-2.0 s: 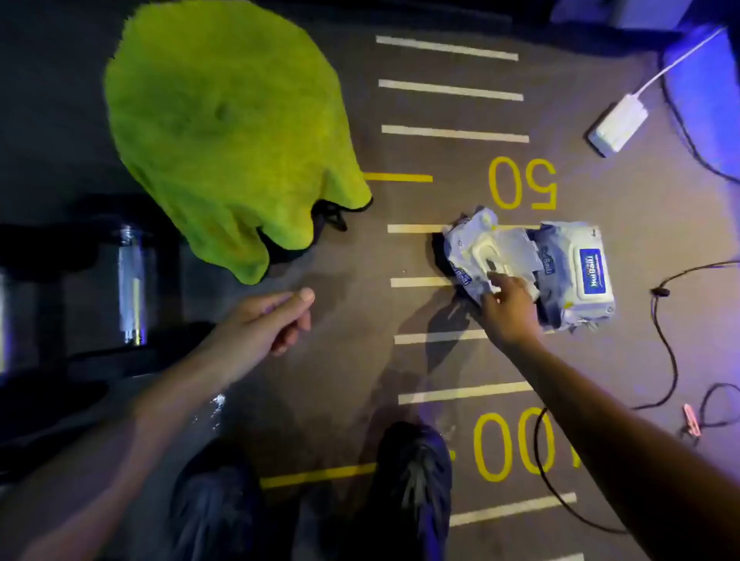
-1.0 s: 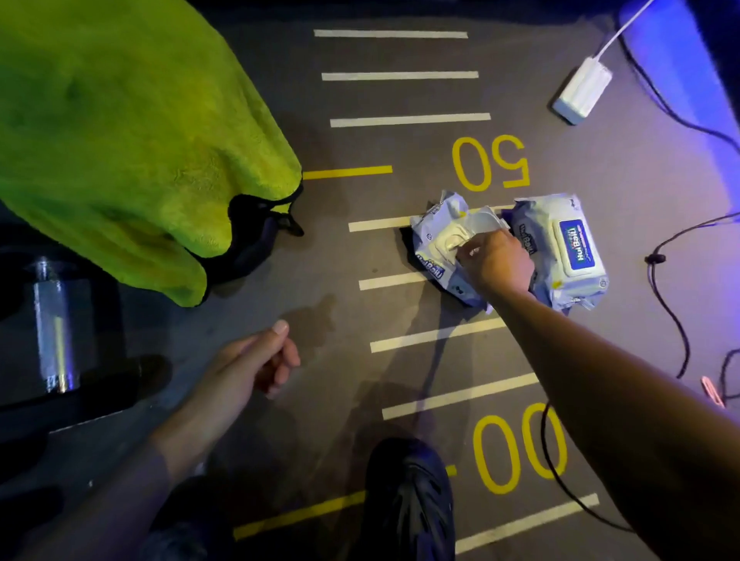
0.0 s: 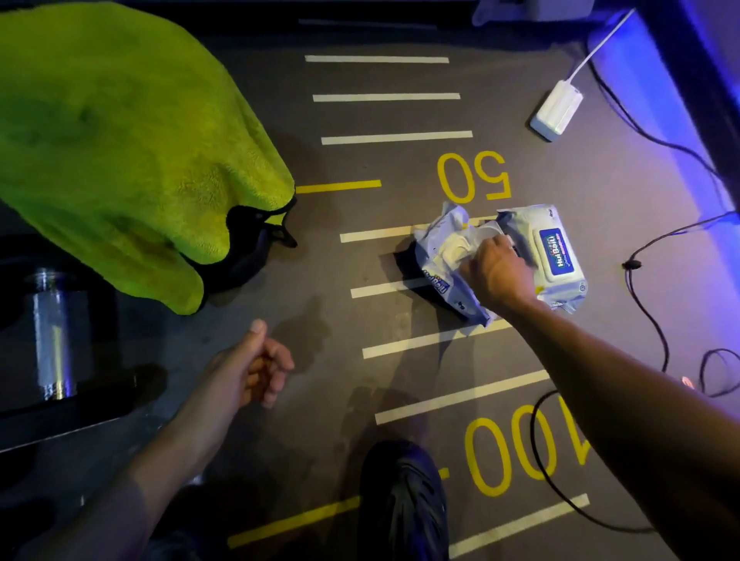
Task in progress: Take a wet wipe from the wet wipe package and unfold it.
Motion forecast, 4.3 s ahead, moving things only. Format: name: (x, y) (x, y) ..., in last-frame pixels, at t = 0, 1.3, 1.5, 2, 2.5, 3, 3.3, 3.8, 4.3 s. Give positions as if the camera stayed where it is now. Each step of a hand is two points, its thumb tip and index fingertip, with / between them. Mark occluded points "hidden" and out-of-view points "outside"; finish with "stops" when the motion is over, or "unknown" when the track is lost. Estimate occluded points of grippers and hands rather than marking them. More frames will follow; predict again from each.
crumpled wet wipe package: (457, 260) (463, 258) (472, 261) (471, 257) (461, 266) stops
left hand: (257, 324)/(288, 366) (271, 330)/(298, 378) (276, 338)/(306, 374) (300, 324)/(316, 363) (434, 296)/(435, 291) (466, 267)/(465, 251) stops
right hand: (474, 255)/(485, 256) (493, 249)/(502, 272) (506, 255)/(497, 280) (508, 256)/(506, 274) (489, 266)/(486, 280) (475, 257)/(474, 259) (491, 258)/(490, 259) (517, 268)/(518, 264) (489, 255)/(492, 258)

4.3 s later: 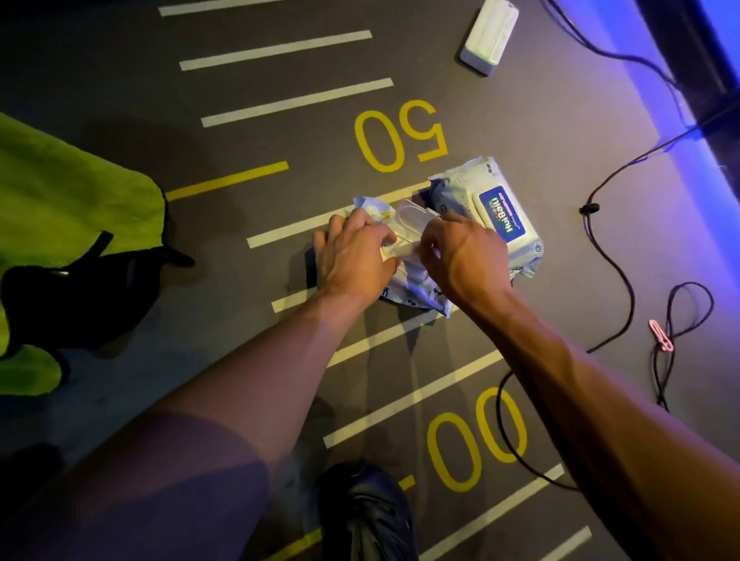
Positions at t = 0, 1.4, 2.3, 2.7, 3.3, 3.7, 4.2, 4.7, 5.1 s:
crumpled wet wipe package: (397, 257) (398, 258) (405, 254) (406, 249) (438, 285) (425, 251) (432, 236) stops
white wet wipe: (410, 237) (427, 250) (437, 239) (442, 237) (491, 219) (478, 240) (273, 334) outside outside
left hand: (398, 255)/(392, 234) (400, 259)/(395, 235) (422, 270)/(420, 213) (398, 270)/(402, 266) (444, 304)/(434, 257) (423, 274)/(443, 217) (181, 387)/(269, 327) outside outside
right hand: (422, 238)/(428, 239) (454, 225)/(459, 239) (461, 233)/(469, 243) (478, 224)/(472, 234) (528, 168)/(514, 182) (523, 211)/(505, 219) (280, 334)/(254, 274) outside outside

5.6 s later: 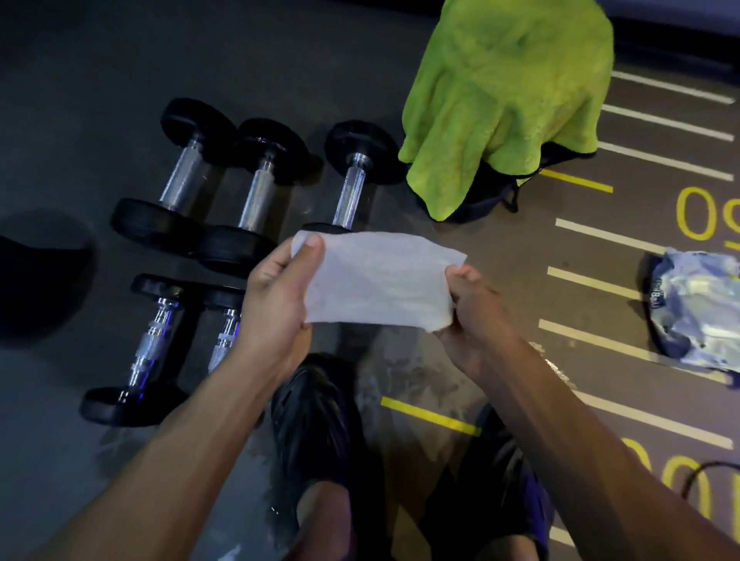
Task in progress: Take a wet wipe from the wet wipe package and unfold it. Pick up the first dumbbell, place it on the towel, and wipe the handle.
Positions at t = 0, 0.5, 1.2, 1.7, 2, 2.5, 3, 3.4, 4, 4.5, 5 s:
white wet wipe: (377, 279) (377, 297) (430, 317) (457, 285) (446, 279) (464, 277) (425, 273) (427, 265) (444, 267) (417, 209) (399, 212)
left hand: (318, 242)/(338, 246) (395, 286)/(402, 302) (395, 307)/(413, 306) (382, 261)/(409, 272) (426, 261)/(413, 245) (448, 292)/(443, 289) (422, 252)/(429, 253) (411, 238)/(401, 187) (432, 253)/(420, 263) (399, 209)/(403, 207) (352, 198)/(376, 189)
right hand: (444, 269)/(441, 274) (398, 327)/(387, 287) (453, 301)/(436, 288) (510, 278)/(495, 279) (490, 273)/(482, 250) (466, 247)/(459, 216) (455, 267)/(418, 254) (455, 262)/(461, 223) (448, 223)/(451, 231) (424, 223)/(428, 197) (403, 202)/(402, 201)

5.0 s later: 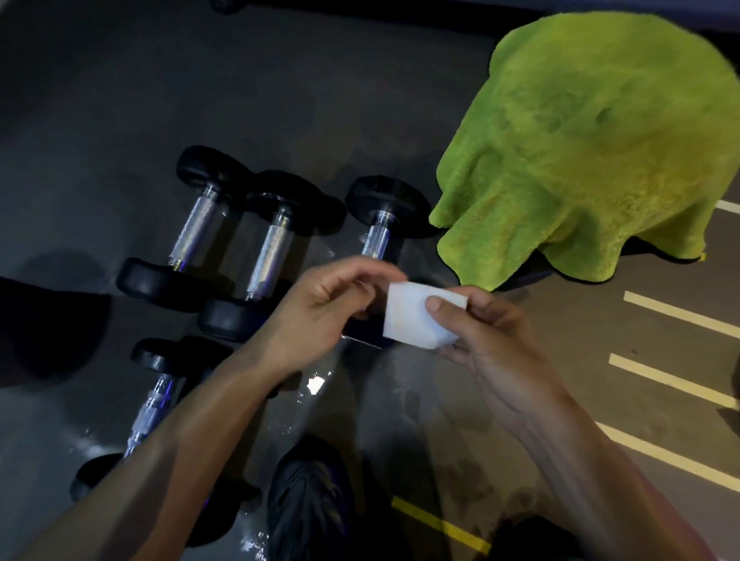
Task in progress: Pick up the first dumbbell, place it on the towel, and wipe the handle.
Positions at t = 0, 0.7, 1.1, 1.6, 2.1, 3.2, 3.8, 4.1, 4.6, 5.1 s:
white wet wipe: (422, 315) (447, 310) (444, 319) (626, 335) outside outside outside (677, 114) (733, 96) outside
black dumbbell with chrome handle: (373, 249) (368, 266) (360, 274) hidden outside hidden hidden hidden hidden hidden
left hand: (366, 290)/(395, 285) (384, 222)/(387, 233) (381, 230)/(386, 238) unknown
right hand: (428, 304)/(427, 302) (455, 290)/(448, 292) (450, 302)/(445, 299) (619, 326)/(624, 313) outside outside/(709, 109) outside/(686, 113) (698, 113)/(636, 117) outside/(663, 120) outside

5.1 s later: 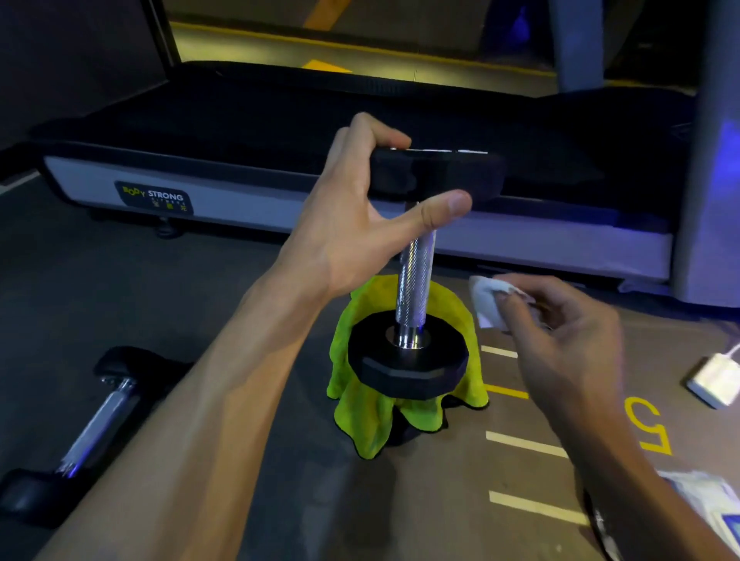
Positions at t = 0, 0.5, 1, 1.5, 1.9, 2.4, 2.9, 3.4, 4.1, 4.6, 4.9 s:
white wet wipe: (497, 303) (407, 326) (398, 321) (406, 246) (408, 232) (407, 254) (404, 223) (406, 246) (382, 336) (404, 340) (408, 264)
black dumbbell with chrome handle: (415, 275) (413, 266) (414, 268) (414, 268) (415, 267) (411, 264) (413, 267) (410, 268) (409, 266) (400, 268) (399, 269)
left hand: (462, 196)/(405, 149) (455, 183)/(400, 146) (455, 188)/(402, 148) (456, 180)/(406, 147) (389, 126)/(408, 155) (386, 123)/(396, 158) (394, 124)/(401, 158) (379, 127)/(395, 157) (460, 169)/(414, 151) (424, 172)/(394, 146) (422, 170)/(393, 145)
right hand: (502, 292)/(494, 282) (409, 334)/(396, 328) (406, 325)/(389, 318) (412, 261)/(399, 249) (418, 240)/(408, 225) (433, 271)/(415, 235) (437, 247)/(421, 208) (426, 268)/(411, 234) (404, 343)/(385, 338) (414, 340)/(407, 345) (431, 266)/(425, 262)

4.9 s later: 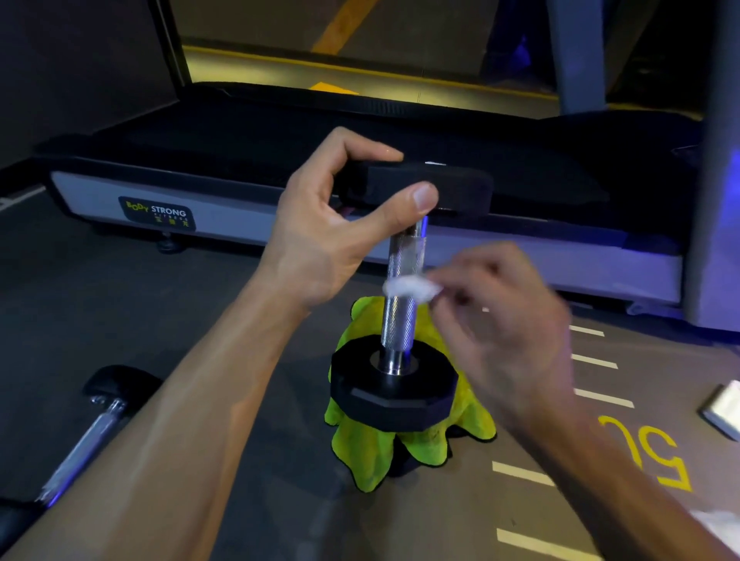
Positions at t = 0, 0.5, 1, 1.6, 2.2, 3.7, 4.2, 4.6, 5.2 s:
white wet wipe: (412, 288) (402, 274) (400, 273) (393, 259) (415, 328) (402, 285) (372, 272) (365, 250) (363, 244)
black dumbbell with chrome handle: (402, 295) (403, 296) (400, 293) (399, 292) (405, 297) (381, 295) (374, 297) stops
left hand: (428, 191)/(398, 165) (434, 191)/(401, 168) (419, 182)/(389, 163) (420, 178)/(389, 163) (431, 194)/(402, 167) (372, 182)/(356, 164) (359, 179)/(344, 164) (354, 181)/(344, 164) (363, 180)/(346, 165)
right hand: (437, 291)/(430, 286) (427, 291)/(418, 280) (422, 283)/(414, 262) (411, 293)/(398, 260) (442, 339)/(414, 322) (409, 300)/(405, 298) (401, 286)/(384, 263) (398, 255)/(393, 243) (400, 253)/(392, 235)

